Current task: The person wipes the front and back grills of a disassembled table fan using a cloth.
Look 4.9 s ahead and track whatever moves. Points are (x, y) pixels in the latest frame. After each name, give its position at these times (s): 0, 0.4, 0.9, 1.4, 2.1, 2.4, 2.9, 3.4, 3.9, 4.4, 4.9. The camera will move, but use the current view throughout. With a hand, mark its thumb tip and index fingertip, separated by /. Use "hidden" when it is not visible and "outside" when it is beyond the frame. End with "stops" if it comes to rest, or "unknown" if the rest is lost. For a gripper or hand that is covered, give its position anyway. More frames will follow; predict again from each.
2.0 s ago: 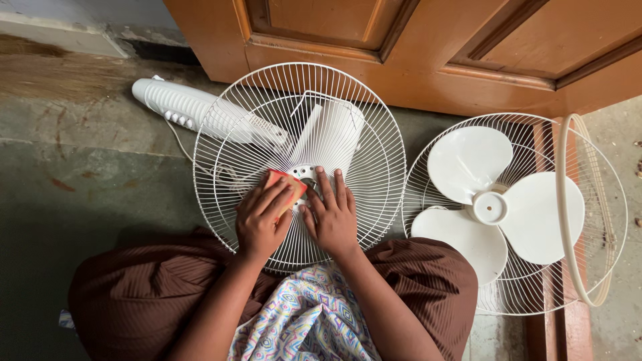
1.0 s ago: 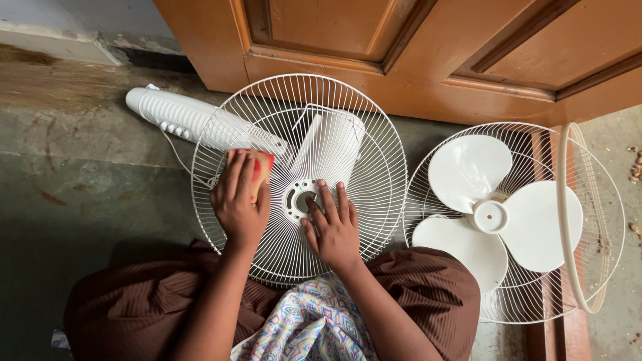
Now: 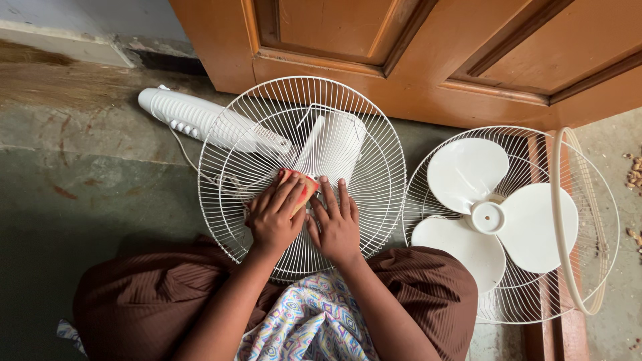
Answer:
red and beige cloth: (297, 192) (310, 206) (219, 182) (216, 179) (198, 176) (196, 178) (200, 178) (214, 178) (221, 170) (208, 163) (203, 145)
left hand: (300, 200)/(299, 179) (308, 216)/(310, 197) (220, 180)/(205, 162) (217, 172)/(199, 157) (200, 172)/(185, 159) (196, 170)/(187, 164) (201, 172)/(188, 160) (224, 174)/(207, 159) (231, 164)/(215, 149) (211, 152)/(200, 138) (207, 135)/(198, 123)

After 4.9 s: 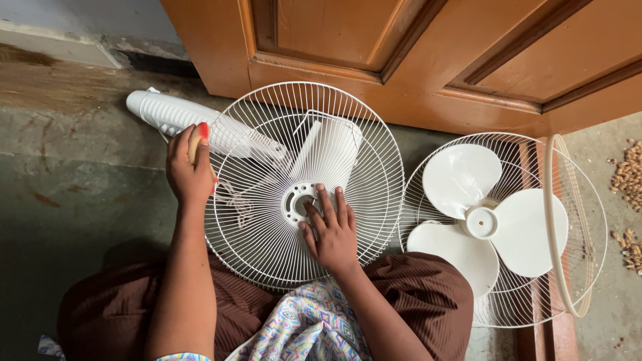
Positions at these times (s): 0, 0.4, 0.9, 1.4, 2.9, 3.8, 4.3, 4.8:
red and beige cloth: (200, 150) (218, 146) (234, 142) (226, 130) (273, 99) (310, 99) (340, 113) (345, 118)
white wire fan grill with open centre hub: (302, 188) (301, 188) (299, 186) (302, 187) (298, 188) (296, 187) (291, 185) (288, 183)
left hand: (204, 140)/(194, 127) (227, 143)/(213, 120) (249, 139)/(235, 115) (234, 126)/(223, 102) (291, 103)/(291, 77) (336, 104)/(345, 90) (381, 124)/(384, 116) (380, 126)/(380, 118)

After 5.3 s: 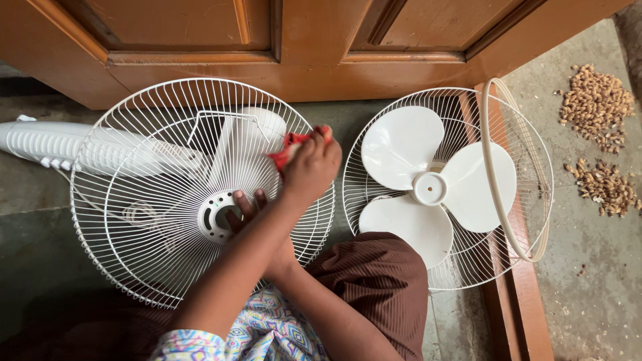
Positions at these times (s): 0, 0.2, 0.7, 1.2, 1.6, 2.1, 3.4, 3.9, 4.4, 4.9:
red and beige cloth: (294, 149) (319, 179) (319, 198) (311, 218) (305, 232) (282, 249) (247, 261) (208, 261) (156, 254) (127, 251)
white wire fan grill with open centre hub: (205, 197) (202, 196) (205, 198) (208, 195) (209, 195) (203, 192) (209, 163) (208, 163) (208, 164) (215, 163)
left hand: (330, 153)/(325, 143) (347, 189)/(341, 181) (348, 210)/(344, 211) (336, 238)/(335, 237) (320, 255)/(328, 243) (299, 272)/(315, 252) (259, 287)/(269, 278) (204, 292)/(214, 287) (149, 284)/(162, 281) (120, 273)/(160, 279)
right hand: (233, 243)/(232, 213) (229, 234)/(228, 211) (226, 235)/(226, 210) (217, 298)/(215, 263) (231, 352)/(208, 319) (298, 223)/(295, 218) (346, 164)/(321, 163) (345, 166)/(321, 161) (344, 165)/(319, 162) (344, 168)/(325, 160)

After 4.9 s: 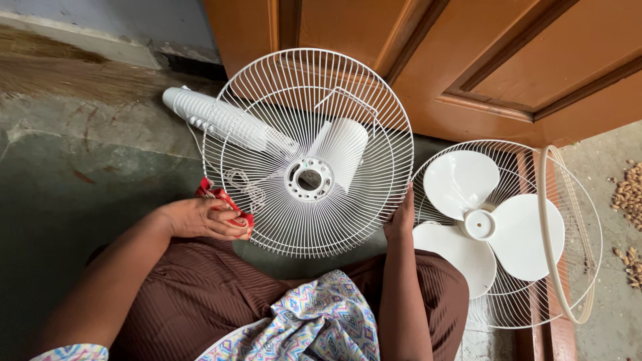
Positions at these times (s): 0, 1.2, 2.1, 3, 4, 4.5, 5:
red and beige cloth: (224, 206) (195, 166) (197, 172) (283, 210) (268, 223) (268, 218) (309, 172)
white wire fan grill with open centre hub: (308, 158) (312, 165) (304, 176) (304, 172) (312, 178) stops
left hand: (212, 221)/(238, 236) (196, 151)/(192, 131) (202, 159)/(190, 137) (282, 203)/(267, 172) (209, 150)/(214, 155) (215, 145)/(221, 158) (215, 143)/(222, 157)
right hand: (411, 186)/(394, 178) (410, 193)/(396, 193) (406, 194)/(396, 205) (322, 210)/(328, 191) (273, 252)/(250, 227) (274, 244)/(251, 225) (310, 201)/(300, 169)

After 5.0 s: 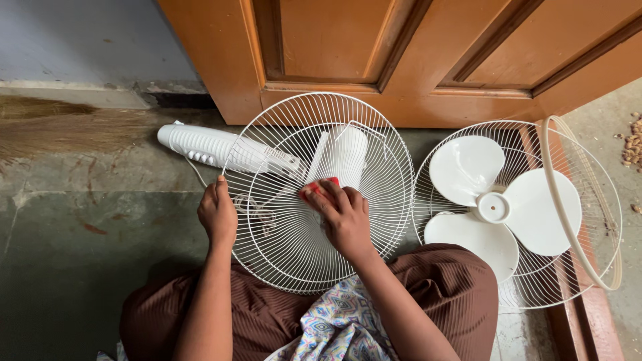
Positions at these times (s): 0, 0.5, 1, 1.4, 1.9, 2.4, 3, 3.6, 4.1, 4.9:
red and beige cloth: (320, 192) (350, 183) (371, 191) (370, 203) (354, 225) (312, 247) (309, 246) (361, 207) (366, 203) (403, 187)
left hand: (220, 179)/(229, 189) (222, 179)/(228, 187) (221, 180)/(229, 188) (221, 180)/(227, 191) (220, 181)/(227, 191) (220, 182)/(226, 189) (222, 182)/(226, 190) (223, 182)/(228, 192) (254, 187)/(221, 177) (256, 189)/(221, 178)
right hand: (325, 219)/(311, 192) (350, 199)/(342, 178) (373, 206)/(369, 182) (371, 220)/(368, 198) (350, 241)/(353, 222) (318, 266)/(303, 240) (311, 269)/(290, 247) (363, 221)/(345, 208) (366, 220)/(351, 203) (402, 196)/(400, 180)

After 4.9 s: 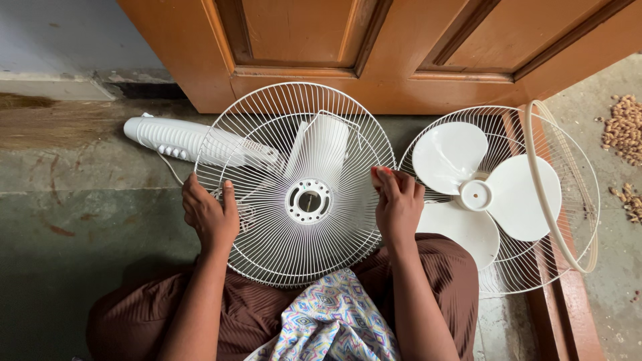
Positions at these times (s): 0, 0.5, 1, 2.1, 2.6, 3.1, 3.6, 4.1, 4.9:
red and beige cloth: (384, 178) (366, 187) (330, 200) (357, 180) (321, 198) (334, 177) (347, 159) (333, 179) (327, 188)
left hand: (230, 184)/(191, 173) (228, 184)/(191, 173) (243, 186)/(211, 166) (269, 199)/(252, 170) (288, 209)/(278, 178) (290, 209)/(285, 179) (289, 208)/(282, 178) (289, 210)/(282, 179) (290, 210)/(291, 183)
right hand: (384, 187)/(381, 170) (355, 205)/(362, 180) (333, 223)/(319, 197) (339, 199)/(344, 173) (323, 221)/(312, 197) (335, 196)/(323, 179) (343, 182)/(335, 156) (328, 199)/(319, 177) (325, 212)/(313, 187)

